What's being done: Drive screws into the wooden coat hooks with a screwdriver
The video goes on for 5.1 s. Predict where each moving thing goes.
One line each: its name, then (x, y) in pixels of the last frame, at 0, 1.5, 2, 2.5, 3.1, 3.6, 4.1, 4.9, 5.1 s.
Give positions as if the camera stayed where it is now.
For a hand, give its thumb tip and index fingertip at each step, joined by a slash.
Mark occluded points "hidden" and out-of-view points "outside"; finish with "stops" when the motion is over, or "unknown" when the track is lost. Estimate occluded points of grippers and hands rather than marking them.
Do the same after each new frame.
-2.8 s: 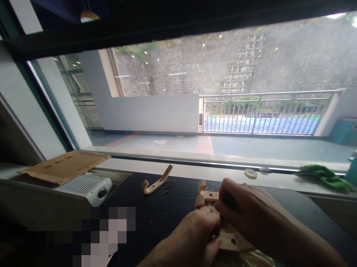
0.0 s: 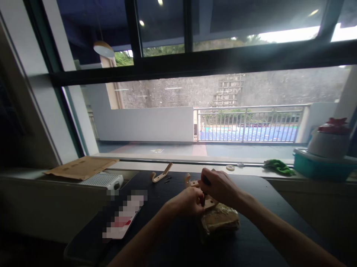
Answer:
black-handled screwdriver: (205, 183) (207, 214) (204, 211) (207, 215) hidden hidden (206, 208) stops
wooden coat hook rack: (202, 194) (214, 216) (214, 222) (214, 221) (215, 218) stops
left hand: (203, 210)/(203, 212) (212, 219)/(209, 215) (216, 235)/(205, 234) (217, 233)/(207, 229) (211, 220)/(208, 229) (210, 216)/(210, 218) (210, 215)/(210, 213) (211, 217)/(211, 218) (211, 216)/(211, 217)
right hand: (202, 182)/(204, 183) (202, 217)/(203, 204) (195, 216)/(197, 204) (201, 219)/(202, 206) unknown

